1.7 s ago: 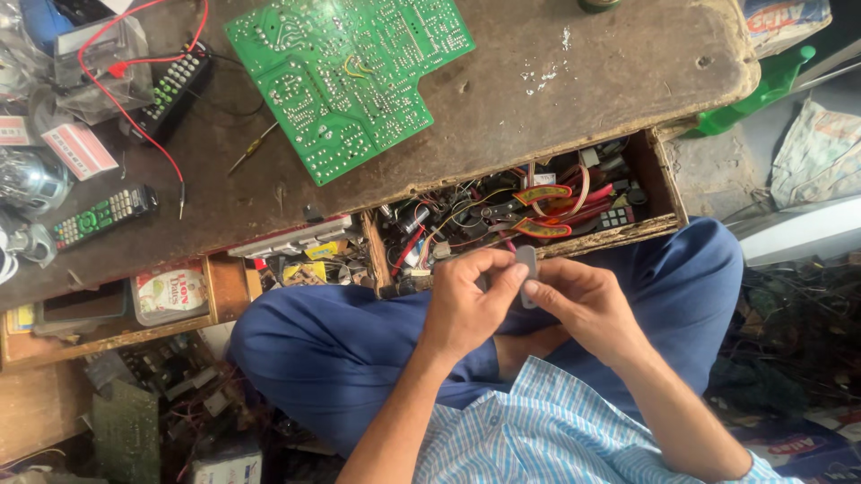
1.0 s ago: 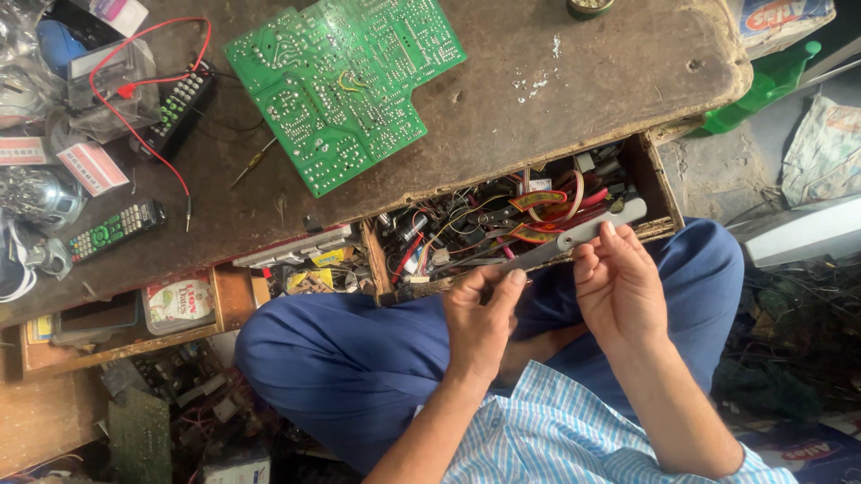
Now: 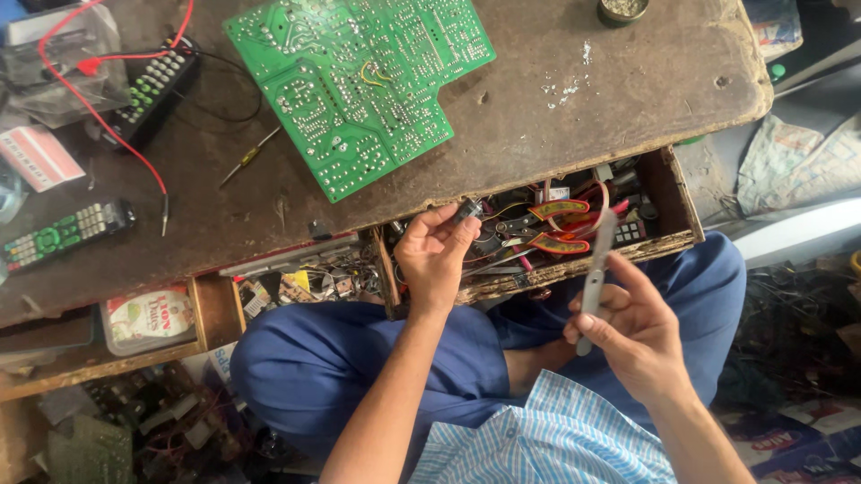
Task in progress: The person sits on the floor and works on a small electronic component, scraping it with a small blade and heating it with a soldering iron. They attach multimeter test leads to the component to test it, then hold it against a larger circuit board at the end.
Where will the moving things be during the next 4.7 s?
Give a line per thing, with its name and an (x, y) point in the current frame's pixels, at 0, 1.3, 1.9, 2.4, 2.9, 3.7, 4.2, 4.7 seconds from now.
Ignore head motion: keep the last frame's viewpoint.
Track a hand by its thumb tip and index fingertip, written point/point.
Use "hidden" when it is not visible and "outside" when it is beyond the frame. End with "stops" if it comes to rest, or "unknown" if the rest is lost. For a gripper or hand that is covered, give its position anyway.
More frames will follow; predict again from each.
flat grey metal blade: (595, 280) (537, 228) (526, 227) (530, 226) (536, 227) (565, 201) (577, 201) (540, 197)
small black cylindrical capacitor: (467, 212) (469, 212) (474, 213) (473, 211) (494, 187) (514, 166) (507, 176) (501, 184)
left hand: (473, 222)/(459, 208) (456, 217)/(460, 215) (481, 228)/(466, 213) (477, 227)/(462, 207) (488, 186)/(493, 166) (513, 160)/(523, 144) (513, 189)/(513, 161) (506, 190)/(506, 168)
right hand: (590, 321)/(607, 260) (535, 212)/(535, 205) (522, 217)/(520, 209) (527, 214)/(527, 211) (533, 219)/(534, 213) (571, 214)/(571, 199) (574, 212)/(580, 201) (536, 197)/(540, 183)

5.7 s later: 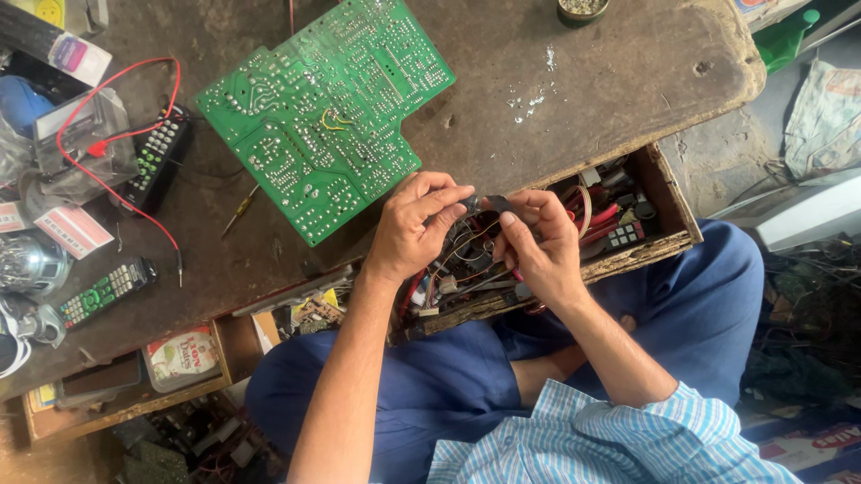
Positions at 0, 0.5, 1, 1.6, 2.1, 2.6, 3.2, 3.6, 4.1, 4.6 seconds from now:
flat grey metal blade: (502, 212) (505, 213) (533, 236) (514, 238) (557, 238) (539, 243) (501, 223) (496, 227) (497, 226) (502, 230)
small black cylindrical capacitor: (465, 200) (468, 196) (461, 197) (464, 218) (466, 231) (473, 225) stops
left hand: (467, 208)/(468, 190) (470, 222)/(462, 179) (468, 209)/(463, 179) (454, 205)/(454, 198) (468, 248)/(455, 224) (484, 237)/(470, 207) (476, 223)/(477, 198) (478, 225)/(476, 199) (483, 225)/(470, 201) (483, 230)/(472, 204)
right hand: (508, 218)/(510, 203) (510, 214)/(512, 202) (535, 206)/(537, 196) (514, 208)/(521, 194) (556, 225)/(561, 210) (538, 225)/(541, 206) (507, 224)/(508, 212) stops

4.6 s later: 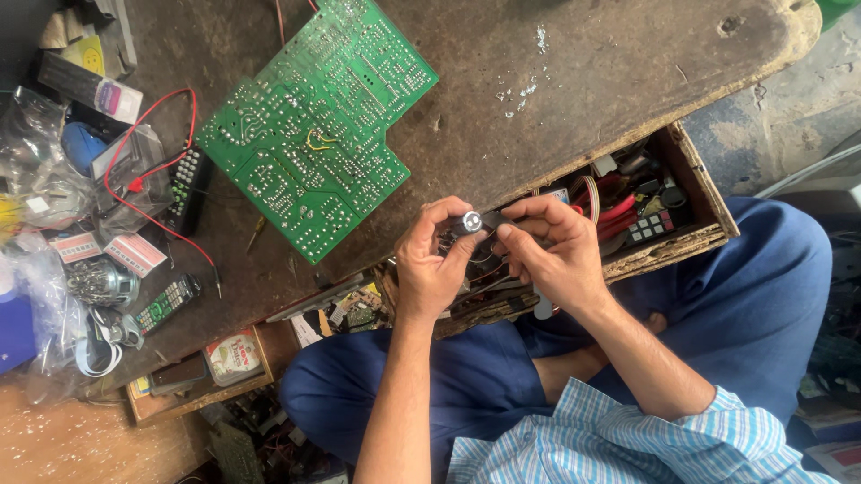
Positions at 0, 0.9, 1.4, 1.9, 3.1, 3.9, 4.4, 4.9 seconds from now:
right hand: (508, 230)/(507, 215) (514, 229)/(514, 220) (509, 230)/(510, 218) (496, 225)/(501, 220) (500, 235)/(496, 225) (499, 237)/(494, 228) (508, 218)/(508, 210) (501, 222)/(501, 215)

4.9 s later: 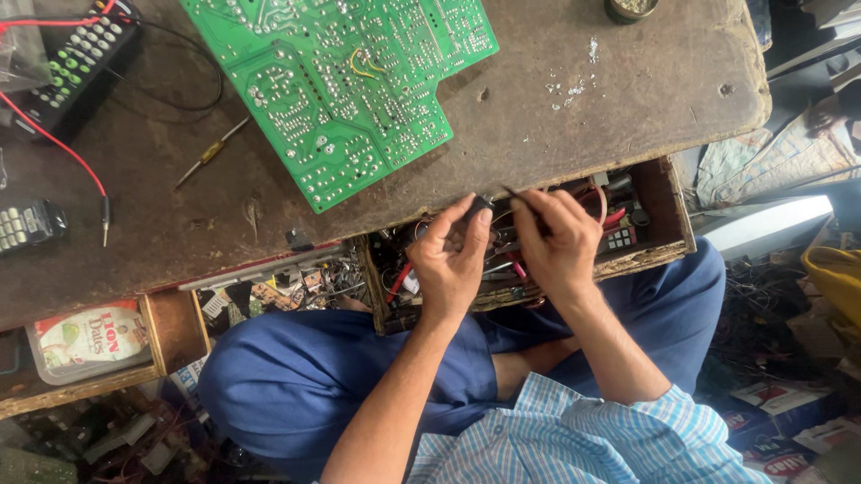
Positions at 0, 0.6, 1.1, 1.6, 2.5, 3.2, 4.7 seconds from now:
right hand: (520, 201)/(524, 192) (517, 208)/(519, 201) (525, 212)/(520, 192) (519, 214)/(516, 194) (524, 215)/(525, 199) (521, 214)/(522, 200) (535, 209)/(533, 192)

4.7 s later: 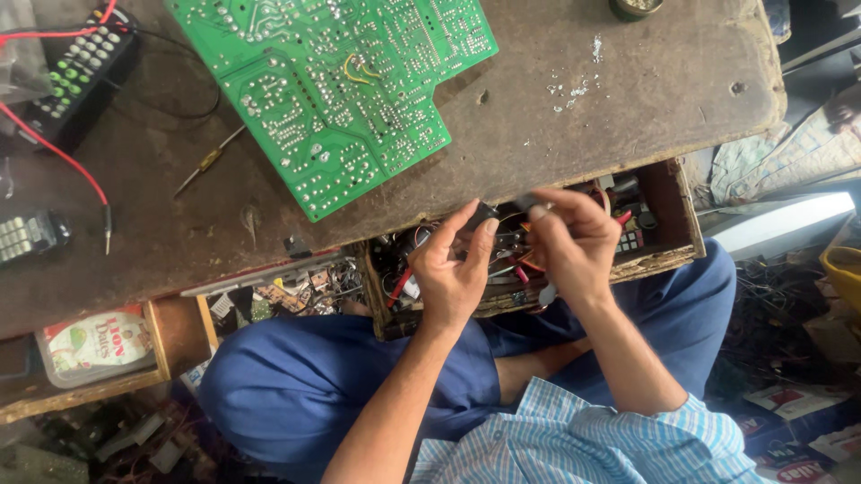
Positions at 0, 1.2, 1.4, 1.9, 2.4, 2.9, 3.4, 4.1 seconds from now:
flat grey metal blade: (533, 211) (517, 215) (525, 212) (527, 212) (540, 219) (543, 215) (758, 430) (556, 221)
small black cylindrical capacitor: (482, 215) (478, 218) (480, 219) (473, 214) (515, 202) (515, 190) (502, 186) (502, 189)
left hand: (491, 225)/(476, 201) (480, 228)/(475, 215) (486, 229)/(478, 214) (481, 224)/(471, 206) (506, 209)/(508, 185) (511, 209)/(517, 180) (498, 200)/(514, 173) (495, 200)/(513, 172)
right hand: (537, 212)/(535, 195) (506, 215)/(507, 198) (512, 209)/(518, 190) (519, 208)/(524, 191) (542, 200)/(547, 186) (547, 197)/(555, 184) (687, 475)/(672, 444) (569, 230)/(565, 213)

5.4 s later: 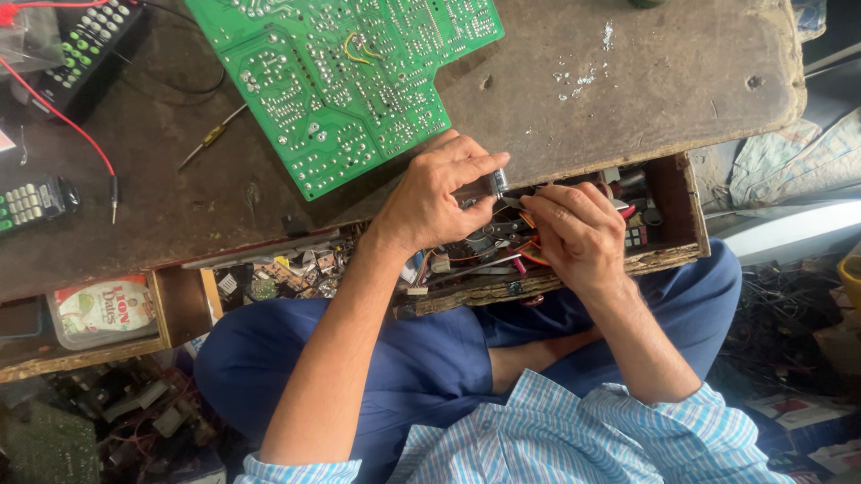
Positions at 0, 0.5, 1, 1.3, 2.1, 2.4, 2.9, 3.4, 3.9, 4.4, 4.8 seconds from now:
right hand: (537, 213)/(527, 196) (533, 210)/(526, 194) (535, 216)/(532, 199) (527, 209)/(522, 196) (526, 208)/(523, 195) (524, 201)/(522, 190) (529, 201)/(526, 189) (529, 193)/(529, 183) (535, 197)/(530, 189) (547, 204)/(533, 192) (539, 204)/(529, 192)

